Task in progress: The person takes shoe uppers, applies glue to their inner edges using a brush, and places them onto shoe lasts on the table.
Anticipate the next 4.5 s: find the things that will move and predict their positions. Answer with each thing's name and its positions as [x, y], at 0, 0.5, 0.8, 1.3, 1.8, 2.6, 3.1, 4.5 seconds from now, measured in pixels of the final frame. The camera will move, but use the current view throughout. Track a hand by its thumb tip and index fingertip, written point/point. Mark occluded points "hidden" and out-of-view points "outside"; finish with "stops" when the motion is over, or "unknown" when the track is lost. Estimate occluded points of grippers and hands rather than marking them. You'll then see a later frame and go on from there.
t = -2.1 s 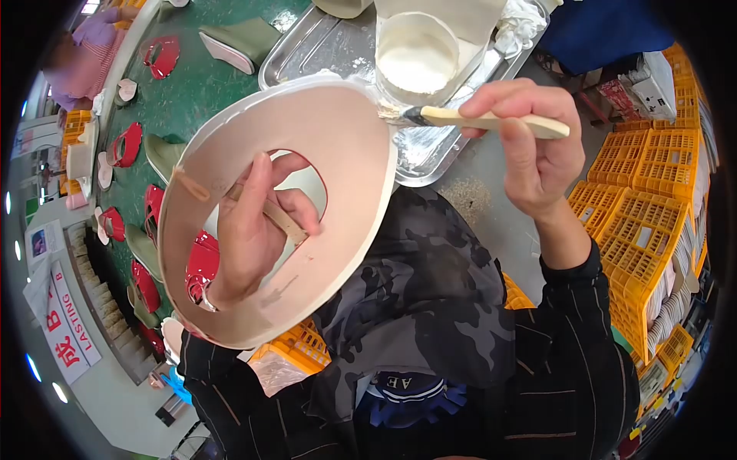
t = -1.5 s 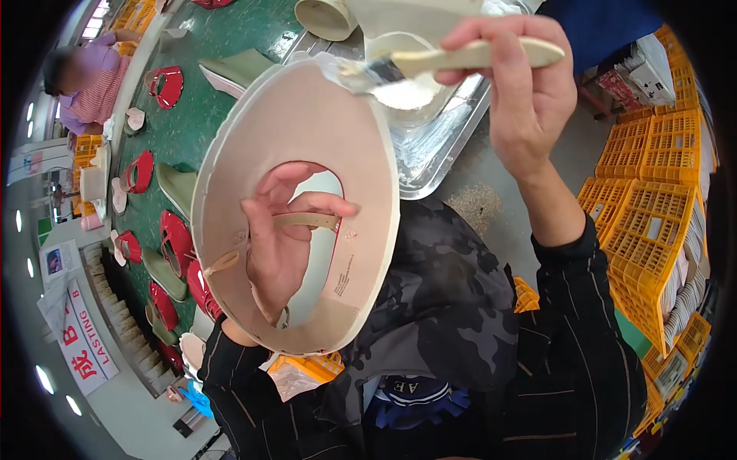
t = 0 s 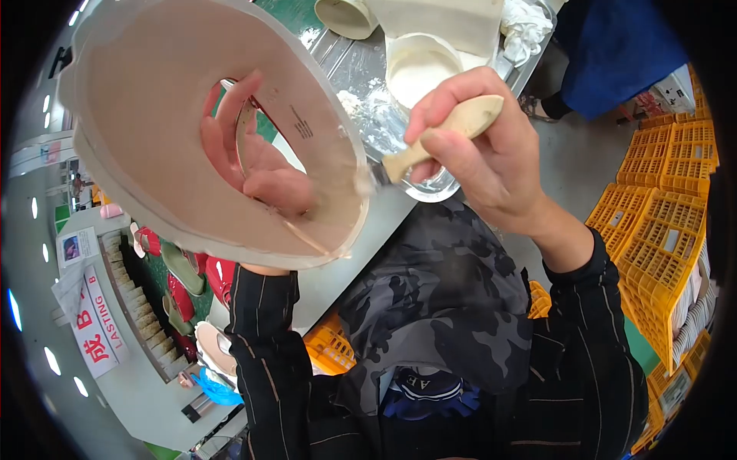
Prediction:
wooden-handled glue brush: [435, 140] [404, 220] [389, 168] outside outside outside [398, 2] [469, 120]
red patent shoe upper: [225, 132] [194, 248] [182, 251] [197, 169] [202, 175] stops
red patent shoe upper: hidden hidden hidden [260, 284] [260, 284] [252, 280] [255, 336] [333, 225]
left hand: [256, 182]/[204, 78] [241, 290]/[147, 234] [211, 276]/[156, 189] [176, 176]/[172, 152] [171, 203]/[163, 189] [236, 323]/[231, 311] [219, 361]/[214, 364] [330, 179]/[364, 191]
right hand: [429, 139]/[428, 110] [463, 184]/[430, 151] [419, 162]/[414, 129] outside outside outside outside [479, 115]/[461, 88]

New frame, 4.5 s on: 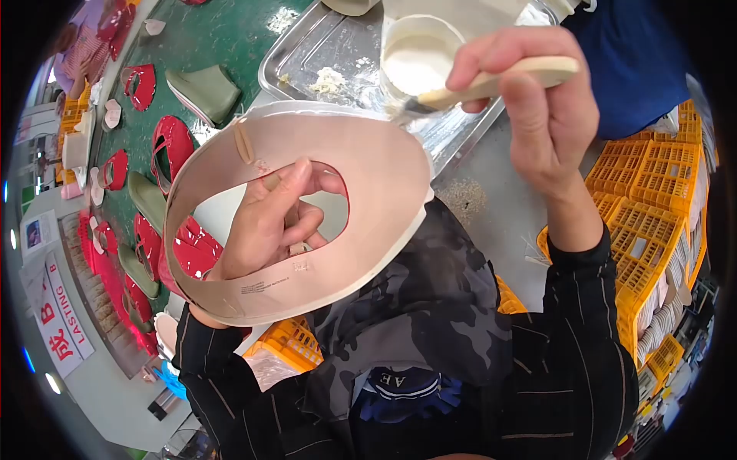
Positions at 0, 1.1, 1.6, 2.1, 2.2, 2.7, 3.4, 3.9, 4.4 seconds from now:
wooden-handled glue brush: [484, 87] [496, 112] [485, 90] [501, 112] [512, 126] [471, 68] outside outside outside
red patent shoe upper: [297, 213] [284, 153] [240, 108] [174, 153] [157, 187] [168, 146] [216, 57] [230, 60] [230, 60]
left hand: [299, 155]/[337, 172] [214, 169]/[275, 85] [204, 147]/[210, 30] [253, 193]/[138, 73] [260, 232]/[111, 134] [250, 193]/[150, 64] [181, 57]/[188, 32] [241, 156]/[233, 120] [247, 160]/[237, 121]
right hand: [499, 81]/[474, 53] [550, 92]/[541, 76] [496, 65]/[490, 44] [544, 65]/[516, 54] [611, 69]/[556, 43] [499, 72]/[506, 38] unknown

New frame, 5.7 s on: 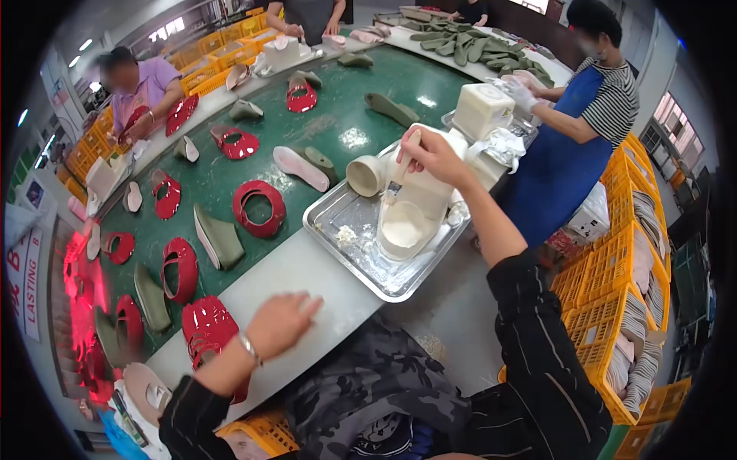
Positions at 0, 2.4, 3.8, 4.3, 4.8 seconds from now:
wooden-handled glue brush: [402, 170] hidden hidden [396, 154] [393, 154]
red patent shoe upper: hidden hidden hidden [238, 458] [279, 335]

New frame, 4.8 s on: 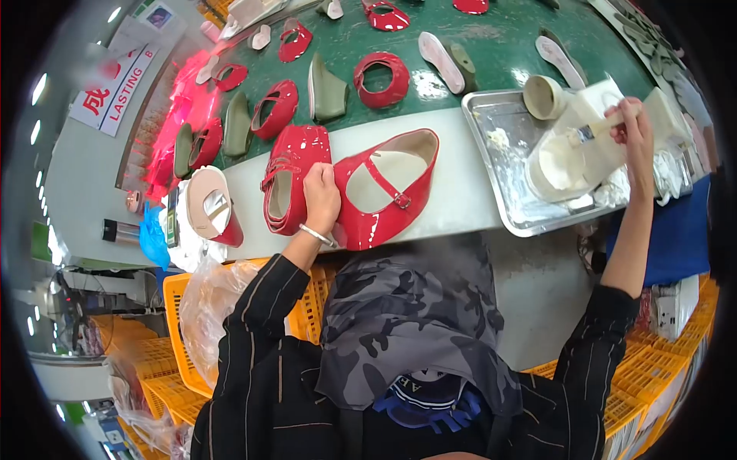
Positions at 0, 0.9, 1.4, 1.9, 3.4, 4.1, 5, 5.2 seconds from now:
wooden-handled glue brush: [605, 124] [612, 136] [616, 146] [615, 146] [593, 177] [617, 208] [646, 211] [632, 215]
red patent shoe upper: [382, 190] [405, 152] [386, 167] [382, 191] [516, 226] [524, 212] [553, 204] [555, 192]
left hand: [326, 166]/[332, 171] [383, 123]/[398, 107] [329, 124]/[392, 129] [296, 154]/[386, 151] [526, 188]/[534, 224] [529, 169]/[539, 199] [529, 173]/[558, 188] [526, 164]/[559, 174]
right hand: [624, 102]/[616, 102] [634, 117]/[626, 115] [639, 129]/[632, 124] [639, 130]/[631, 126] [629, 191]/[624, 184] [630, 210]/[625, 197] [672, 235]/[665, 222] [657, 236]/[652, 219]

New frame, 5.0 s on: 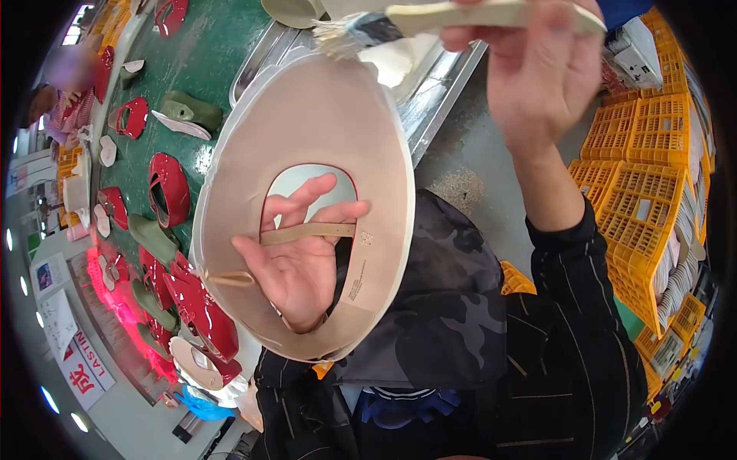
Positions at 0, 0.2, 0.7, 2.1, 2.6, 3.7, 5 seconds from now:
wooden-handled glue brush: [455, 17] [449, 44] [409, 26] [421, 137] [317, 102] outside outside
red patent shoe upper: [305, 207] [290, 199] [258, 161] [189, 220] [201, 200] [197, 92] [197, 92]
left hand: [231, 243]/[282, 190] [215, 246]/[255, 187] [201, 240]/[220, 147] [296, 233]/[241, 171] [221, 265]/[182, 181] [200, 102]/[191, 89] [215, 184]/[213, 193]
right hand: [573, 3]/outside [537, 24]/[495, 4] outside [471, 56]/[437, 58] [311, 107]/[303, 85] outside outside

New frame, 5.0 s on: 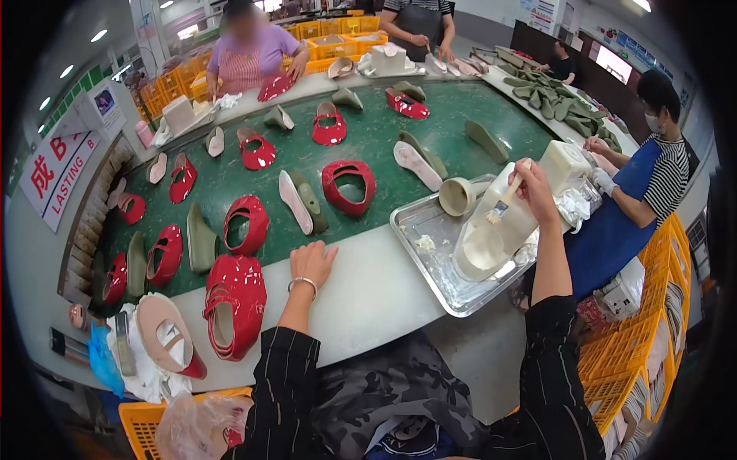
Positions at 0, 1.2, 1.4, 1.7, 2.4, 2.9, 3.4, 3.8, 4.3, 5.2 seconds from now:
wooden-handled glue brush: [508, 193] [507, 197] [509, 195] [508, 198] [510, 195] [504, 210] [499, 250] [508, 241] [521, 247] [538, 252]
red patent shoe upper: [235, 305] [235, 305] [235, 305] [235, 305] [230, 328] [305, 326] [411, 301] [441, 300] [441, 297] [461, 280]
left hand: [334, 250]/[322, 254] [254, 266]/[248, 265] [245, 275]/[234, 272] [233, 275]/[222, 267] [218, 335]/[219, 326] [278, 310]/[298, 300] [416, 272]/[434, 281] [454, 279]/[466, 292] [457, 275]/[463, 290] [452, 261]/[464, 259]
right hand: [518, 163]/[516, 171] [516, 167]/[511, 168] [518, 168]/[512, 168] [519, 169]/[512, 170] [520, 168]/[512, 171] [519, 192]/[512, 189] [503, 251]/[498, 247] [537, 225]/[525, 226] [532, 239]/[523, 236] [562, 253]/[554, 244]

